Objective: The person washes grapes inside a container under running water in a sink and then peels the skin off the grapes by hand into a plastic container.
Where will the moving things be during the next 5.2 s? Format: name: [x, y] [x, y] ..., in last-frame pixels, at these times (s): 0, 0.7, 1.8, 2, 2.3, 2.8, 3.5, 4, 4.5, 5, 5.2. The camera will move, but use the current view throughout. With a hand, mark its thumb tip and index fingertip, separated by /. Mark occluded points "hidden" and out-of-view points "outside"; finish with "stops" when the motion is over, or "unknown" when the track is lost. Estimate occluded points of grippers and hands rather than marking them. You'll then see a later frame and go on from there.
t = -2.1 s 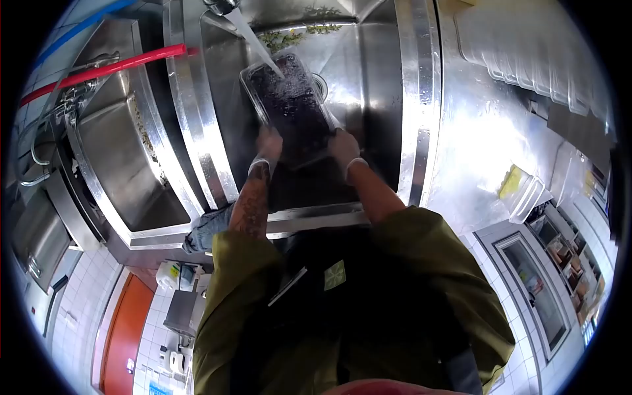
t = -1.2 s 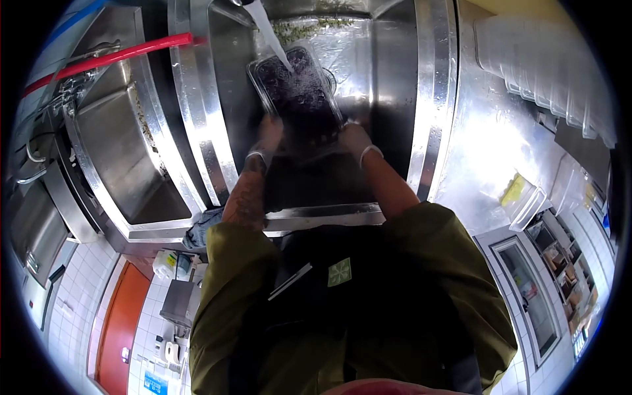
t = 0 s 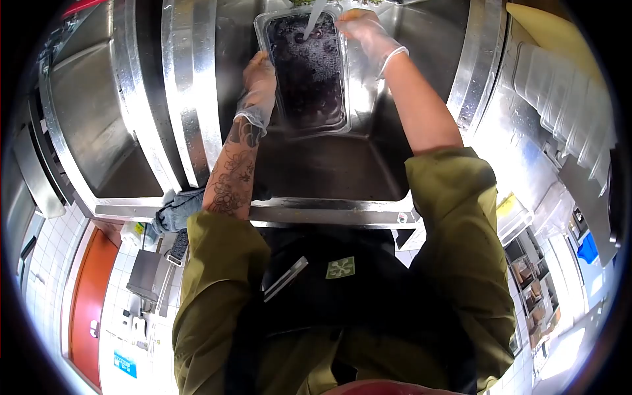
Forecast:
clear plastic container: [306, 71] [302, 59] [301, 62] [302, 62] [302, 64] [302, 65] [302, 68] stops
dark purple grapes: [307, 72] [303, 59] [303, 62] [303, 62] [304, 64] [304, 65] [304, 67] stops
left hand: [267, 61]/[270, 56] [263, 50]/[263, 40] [263, 54]/[262, 42] [261, 50]/[262, 44] [265, 55]/[264, 44] [265, 59]/[264, 46] [266, 63]/[263, 49] [264, 64]/[264, 52] stops
right hand: [334, 23]/[337, 22] [338, 5]/[338, 5] [341, 10]/[343, 14] [340, 11]/[344, 15] [343, 12]/[344, 15] [345, 14]/[344, 20] [346, 18]/[344, 23] stops

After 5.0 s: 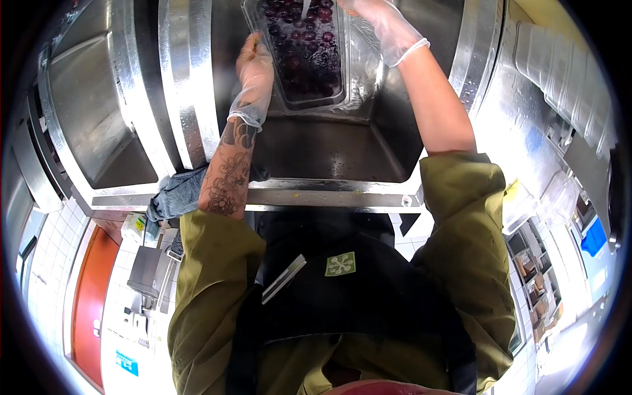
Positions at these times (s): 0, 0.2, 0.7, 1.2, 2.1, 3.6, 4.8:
clear plastic container: [302, 50] [303, 50] [310, 64] [310, 65] [312, 71] [307, 58] [307, 53]
dark purple grapes: [304, 49] [305, 49] [309, 65] [310, 63] [312, 68] [307, 53] [312, 59]
left hand: [264, 47]/[263, 34] [265, 46]/[264, 34] [275, 53]/[276, 48] [274, 85]/[273, 90] [283, 90]/[271, 91] [281, 83]/[274, 79] [306, 33]/[293, 28]
right hand: [341, 2]/[341, 2] [344, 2]/[343, 1] [346, 27]/[343, 23] [339, 82]/[346, 95] [346, 85]/[353, 99] [341, 82]/[340, 83] [308, 21]/[321, 23]

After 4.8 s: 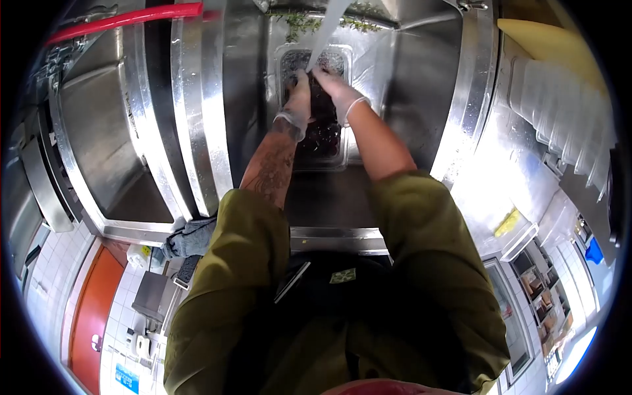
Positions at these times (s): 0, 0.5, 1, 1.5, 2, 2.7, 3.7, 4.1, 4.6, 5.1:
dark purple grapes: [317, 107] [314, 93] [313, 101] [314, 98] [313, 107] [313, 102] [312, 116] [314, 89] [311, 95] [313, 95]
left hand: [311, 81]/[298, 74] [309, 125]/[309, 126] [297, 104]/[310, 106] [298, 82]/[310, 85] [294, 91]/[312, 88] [302, 117]/[303, 118] [286, 106]/[304, 101] [290, 105]/[302, 101] [294, 67]/[296, 68] [293, 73]/[306, 71]
right hand: [312, 69]/[325, 69] [321, 124]/[325, 118] [325, 107]/[314, 109] [331, 101]/[324, 99] [331, 82]/[313, 84] [335, 110]/[322, 116] [333, 105]/[318, 102] [343, 102]/[318, 101] [335, 62]/[326, 70] [338, 68]/[318, 74]

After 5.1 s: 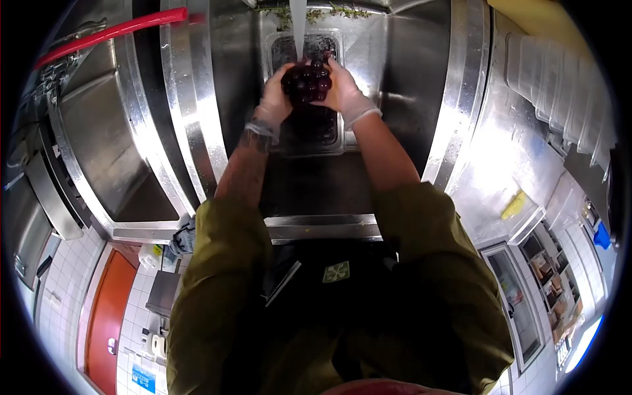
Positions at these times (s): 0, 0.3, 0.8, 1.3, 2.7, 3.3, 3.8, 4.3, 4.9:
dark purple grapes: [306, 85] [307, 88] [308, 95] [306, 100] [307, 89] [308, 86] [307, 85] [307, 93] [306, 91]
single dark grape: hidden hidden hidden hidden hidden hidden outside outside [328, 18]
left hand: [286, 64]/[298, 62] [290, 105]/[302, 107] [291, 77]/[308, 80] [288, 92]/[305, 86] [284, 131]/[281, 149] [285, 130]/[281, 149] [283, 130]/[284, 149] [284, 136]/[279, 146] [285, 13]/[290, 8]
right hand: [330, 56]/[311, 63] [329, 99]/[318, 99] [332, 75]/[311, 73] [329, 81]/[315, 78] [338, 77]/[352, 50] [338, 72]/[350, 46] outside outside [312, 14]/[298, 10]

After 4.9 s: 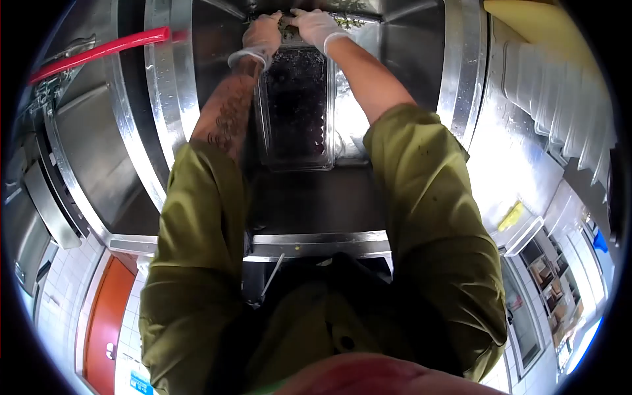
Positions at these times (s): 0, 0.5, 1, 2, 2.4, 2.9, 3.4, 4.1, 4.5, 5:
left hand: [274, 25]/[280, 19] [284, 42]/[291, 34] [272, 128]/[269, 115] [274, 138]/[269, 148] [276, 137]/[270, 149] [273, 134]/[265, 145] [273, 133]/[264, 145] [272, 131]/[265, 145] [271, 128]/[263, 143] [271, 122]/[262, 138]
right hand: [303, 25]/[288, 21] [320, 26]/[323, 20] [312, 36]/[311, 24] [280, 103]/[274, 81] [287, 102]/[277, 77] [283, 93]/[284, 60] [279, 88]/[282, 54] [268, 71]/[273, 41] [270, 66]/[272, 41] [268, 62]/[273, 37]

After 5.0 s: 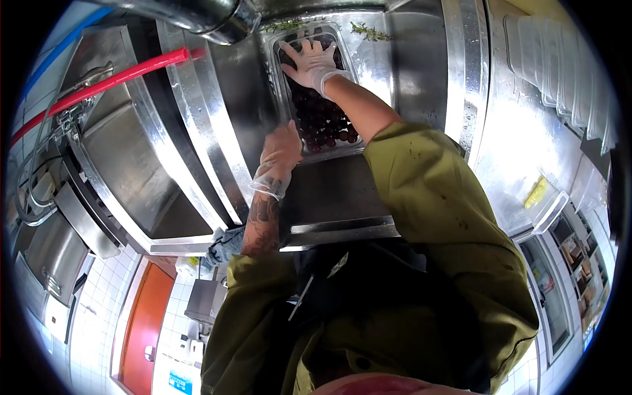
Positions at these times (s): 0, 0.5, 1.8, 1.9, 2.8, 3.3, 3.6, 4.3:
clear plastic container: [318, 93] [317, 91] [317, 104] [317, 111] [328, 122] [335, 121] [336, 119] [324, 119]
dark purple grapes: [318, 104] [317, 102] [316, 114] [316, 119] [322, 127] [329, 124] [330, 123] [324, 111]
left hand: [295, 120]/[289, 136] [289, 116]/[284, 134] [287, 131]/[281, 138] [285, 134]/[282, 142] [301, 143]/[294, 147] [318, 131]/[302, 146] [318, 129]/[303, 148] [303, 160]/[297, 158]
right hand: [285, 65]/[285, 41] [284, 63]/[289, 39] [285, 78]/[292, 54] [285, 83]/[294, 59] [295, 88]/[307, 67] [301, 85]/[314, 65] [302, 85]/[314, 65] [352, 74]/[355, 68]

